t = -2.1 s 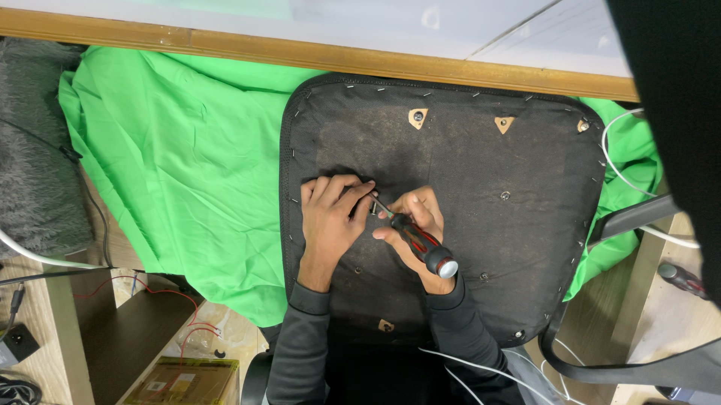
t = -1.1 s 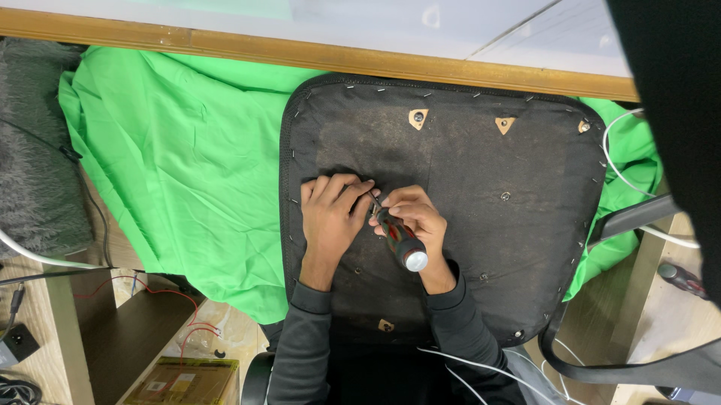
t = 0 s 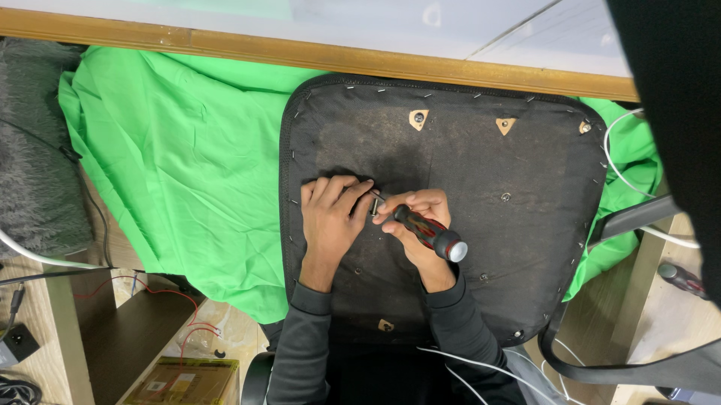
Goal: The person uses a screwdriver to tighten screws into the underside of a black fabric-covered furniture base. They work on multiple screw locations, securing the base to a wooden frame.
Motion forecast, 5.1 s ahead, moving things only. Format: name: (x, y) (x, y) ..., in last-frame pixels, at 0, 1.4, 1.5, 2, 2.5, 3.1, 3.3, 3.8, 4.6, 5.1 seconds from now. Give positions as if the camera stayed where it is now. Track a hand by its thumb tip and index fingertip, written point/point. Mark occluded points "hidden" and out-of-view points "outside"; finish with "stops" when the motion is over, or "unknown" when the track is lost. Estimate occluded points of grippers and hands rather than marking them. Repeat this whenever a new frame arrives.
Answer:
red and black screwdriver: (424, 227) (425, 219) (425, 221) (425, 206) (419, 215) (422, 214) (427, 205) (436, 210) (445, 197) (442, 193)
left hand: (372, 193)/(370, 183) (372, 194)/(370, 183) (372, 194)/(370, 184) (373, 195)/(370, 184) (371, 194)/(370, 184) (370, 194)/(370, 183) (371, 194)/(370, 183) (369, 194)/(371, 177) (369, 195)/(357, 166) (363, 197)/(356, 166)
right hand: (387, 225)/(410, 200) (390, 222)/(412, 199) (392, 222)/(410, 202) (403, 218)/(420, 189) (393, 219)/(406, 195) (395, 218)/(411, 201) (403, 210)/(413, 189) (406, 213)/(427, 193) (424, 204)/(436, 178) (433, 187)/(436, 172)

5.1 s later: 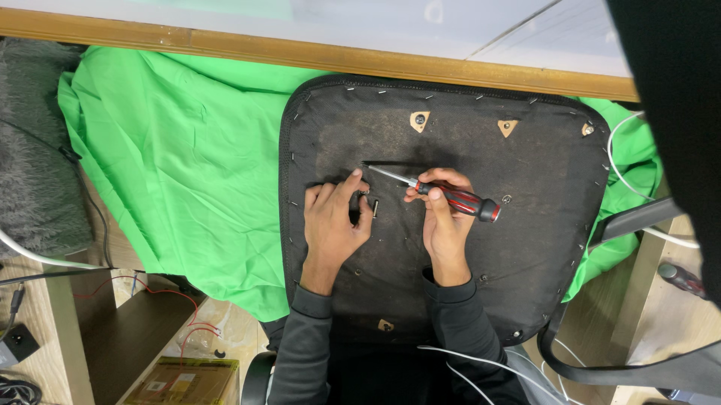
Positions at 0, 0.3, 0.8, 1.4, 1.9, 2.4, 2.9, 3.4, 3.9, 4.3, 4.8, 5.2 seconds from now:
red and black screwdriver: (442, 195) (442, 193) (441, 196) (442, 196) (437, 181) (439, 182) (434, 188) (461, 218) (421, 244) (444, 221) (432, 227) (435, 229)
small metal screw: (375, 209) (375, 209) (375, 209) (375, 209) (375, 209) (375, 209) (366, 198) (358, 187) hidden hidden hidden hidden
left hand: (363, 199)/(356, 168) (366, 195)/(359, 169) (366, 195)/(360, 172) (368, 194)/(367, 173) (368, 195)/(366, 176) (401, 223)/(377, 182) (367, 195)/(373, 181) (365, 196)/(370, 186) (365, 201)/(368, 185) (366, 197)/(366, 184) stops
right hand: (433, 189)/(436, 174) (431, 188)/(435, 174) (431, 191)/(435, 176) (430, 190)/(434, 175) (412, 190)/(451, 150) (425, 186)/(452, 150) (419, 192)/(449, 156) (429, 217)/(499, 190) (385, 227)/(398, 188) (412, 222)/(404, 185) (399, 224)/(396, 187) (399, 223)/(397, 188)

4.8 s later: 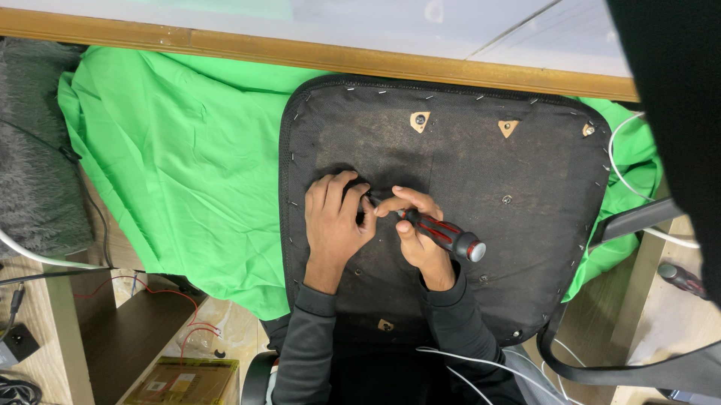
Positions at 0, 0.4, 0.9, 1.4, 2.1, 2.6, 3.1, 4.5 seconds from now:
red and black screwdriver: (433, 228) (435, 230) (429, 235) (429, 235) (420, 243) (411, 232) (378, 245) (399, 211)
right hand: (400, 225)/(396, 188) (399, 224)/(398, 189) (393, 232)/(392, 194) (393, 230)/(393, 194) (386, 240)/(395, 194) (376, 232)/(396, 199) (365, 237)/(379, 209) (379, 217)/(387, 192)

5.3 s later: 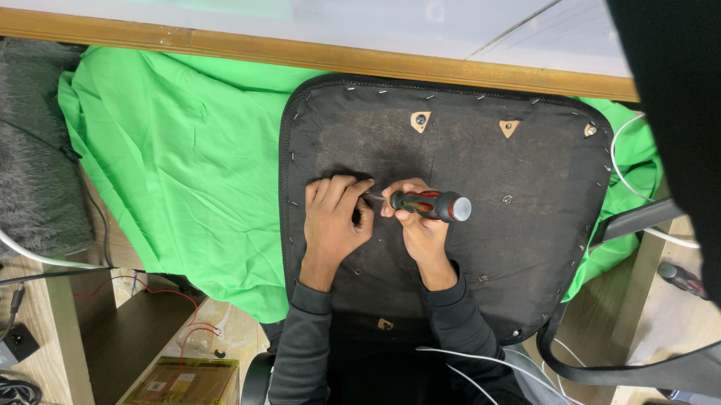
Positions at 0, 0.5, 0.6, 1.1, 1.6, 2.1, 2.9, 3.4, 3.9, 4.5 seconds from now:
red and black screwdriver: (421, 204) (404, 215) (404, 214) (407, 217) (403, 219) (413, 205) (410, 230) (380, 241) (389, 224) (391, 210)
right hand: (399, 213)/(407, 187) (383, 217)/(392, 194) (384, 218)/(393, 194) (385, 220)/(393, 196) (381, 219)/(392, 195) (389, 214)/(396, 189) (371, 214)/(392, 189) (365, 212)/(375, 207) (365, 209)/(374, 198) (373, 203)/(379, 192)

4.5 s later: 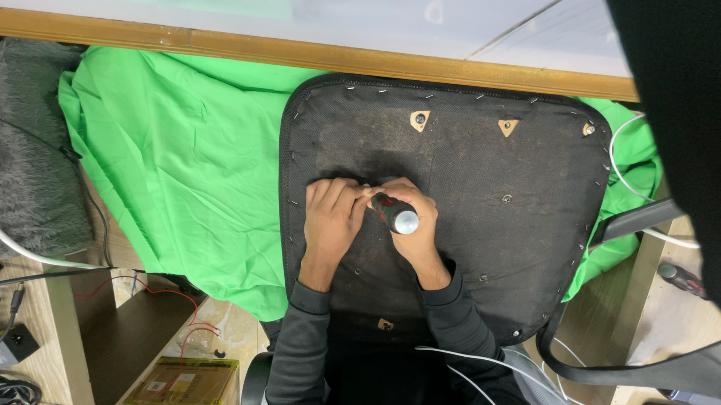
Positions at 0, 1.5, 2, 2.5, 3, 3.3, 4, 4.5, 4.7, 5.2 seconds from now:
red and black screwdriver: (391, 209) (393, 208) (393, 215) (386, 227) (392, 224) (395, 223) (391, 214) (391, 225) (402, 229) (410, 222)

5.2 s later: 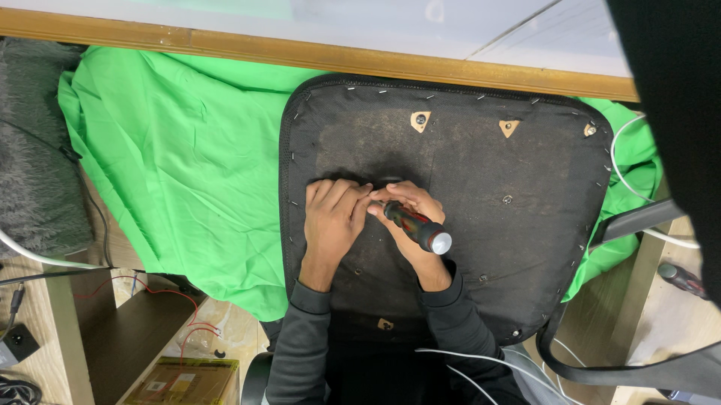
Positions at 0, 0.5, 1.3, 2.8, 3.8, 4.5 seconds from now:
red and black screwdriver: (411, 223) (418, 219) (396, 228) (453, 231) (442, 241) (442, 243)
right hand: (371, 208)/(386, 187) (375, 207)/(391, 192) (371, 211)/(413, 177) (415, 200)/(439, 177) (422, 220)/(426, 199) (442, 237)/(428, 203)

